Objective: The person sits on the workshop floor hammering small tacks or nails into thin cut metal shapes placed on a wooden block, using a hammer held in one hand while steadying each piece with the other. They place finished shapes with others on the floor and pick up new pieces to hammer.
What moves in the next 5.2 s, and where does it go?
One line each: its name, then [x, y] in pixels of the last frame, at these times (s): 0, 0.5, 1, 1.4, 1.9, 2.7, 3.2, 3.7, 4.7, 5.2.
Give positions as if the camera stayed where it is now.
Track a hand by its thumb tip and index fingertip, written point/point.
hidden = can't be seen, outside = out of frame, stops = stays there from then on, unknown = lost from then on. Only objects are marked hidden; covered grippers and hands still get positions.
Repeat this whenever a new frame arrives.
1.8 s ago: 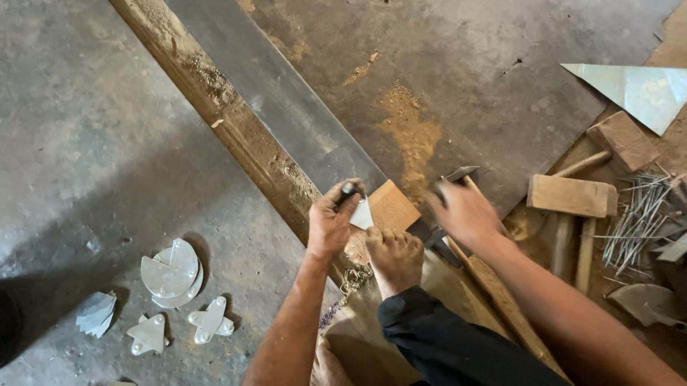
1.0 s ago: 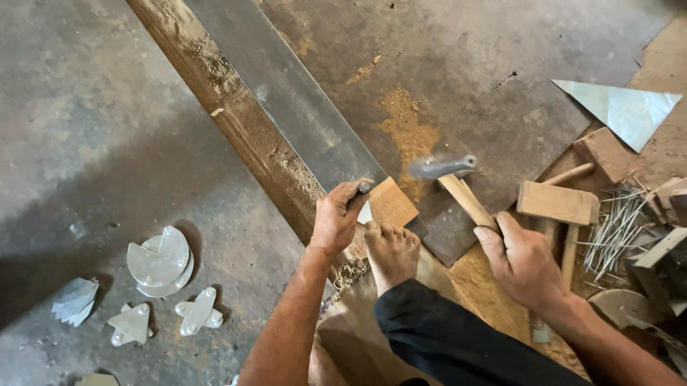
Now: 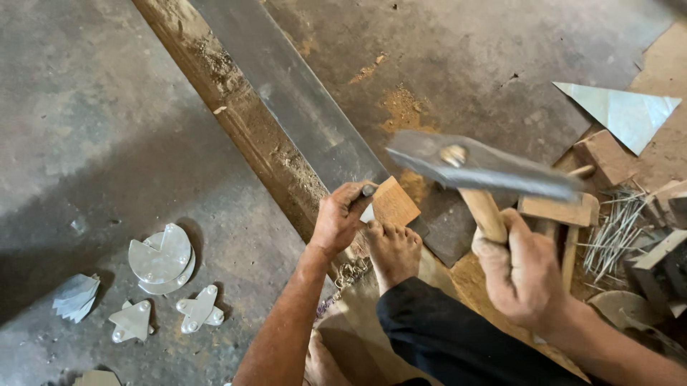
large cross-peen hammer with wooden handle: [480, 195] [479, 206] [448, 211] [523, 218] [519, 219] [454, 205] [450, 211] [419, 225] [420, 231] [429, 231]
steel punch: [364, 194] [366, 196] [367, 199] [369, 200] [368, 202] [348, 189] [361, 204] [365, 216] [367, 219] [373, 218]
left hand: [371, 196]/[373, 187] [372, 198]/[376, 189] [372, 201]/[374, 190] [374, 204]/[375, 193] [375, 207]/[376, 195] [364, 192]/[368, 182] [370, 205]/[367, 192] [375, 211]/[374, 204] [377, 220]/[377, 210] [377, 222]/[379, 211]
right hand: [483, 243]/[484, 241] [474, 234]/[484, 206] [459, 247]/[458, 231] [463, 252]/[463, 250] [492, 257]/[490, 243] [470, 251]/[475, 250] [473, 260]/[477, 260] [452, 256]/[461, 258] [453, 262]/[461, 269] [448, 271]/[463, 268]

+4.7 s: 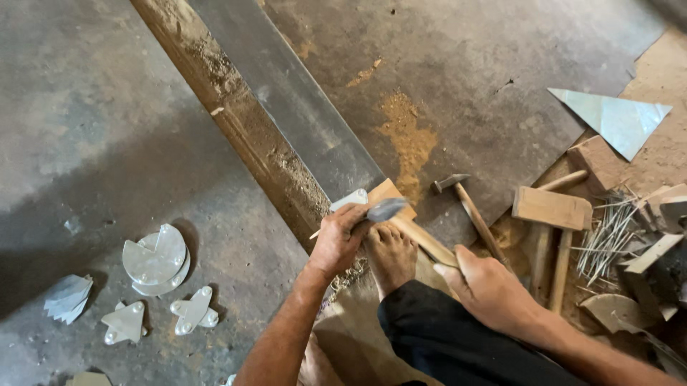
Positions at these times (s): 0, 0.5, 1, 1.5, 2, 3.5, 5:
large cross-peen hammer with wooden handle: [415, 233] [424, 233] [477, 239] [463, 255] hidden [458, 268] [425, 204]
steel punch: [363, 221] [369, 220] [368, 223] [314, 205] [349, 212] [367, 187] [378, 200]
small triangular sheet-metal piece: [351, 202] [351, 202] [351, 202] [351, 202] [375, 202] [379, 217] [379, 217]
left hand: [372, 222]/[373, 211] [373, 224]/[375, 213] [374, 226]/[375, 216] [333, 203]/[321, 196] [364, 207]/[355, 195] [378, 188]/[378, 180] [386, 193]/[384, 183]
right hand: [448, 264]/[456, 270] [443, 272]/[458, 270] [457, 273]/[456, 268] [468, 269]/[481, 282] [381, 205]/[376, 204] [441, 234]/[460, 238] [438, 233]/[449, 238]

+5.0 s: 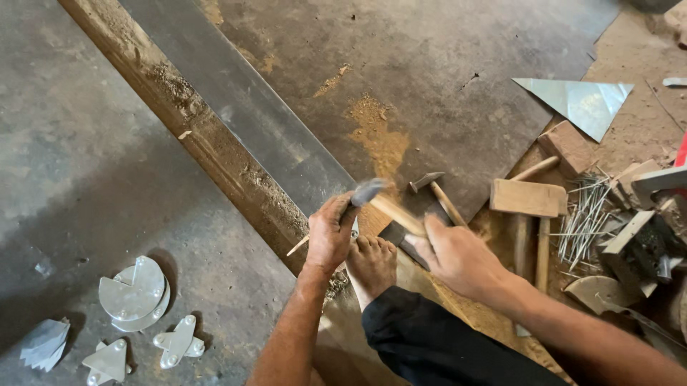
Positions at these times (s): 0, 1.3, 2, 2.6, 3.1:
large cross-peen hammer with wooden handle: [395, 211] [491, 201] [403, 216] [429, 206] [451, 211]
left hand: [357, 203]/[355, 192] [356, 206]/[356, 199] [358, 214]/[358, 203] [358, 217]/[359, 206] [360, 222]/[360, 211]
right hand: [412, 239]/[423, 242] [464, 242]/[468, 252] [426, 250]/[429, 243] [446, 248]/[445, 252] [457, 257]/[459, 258]

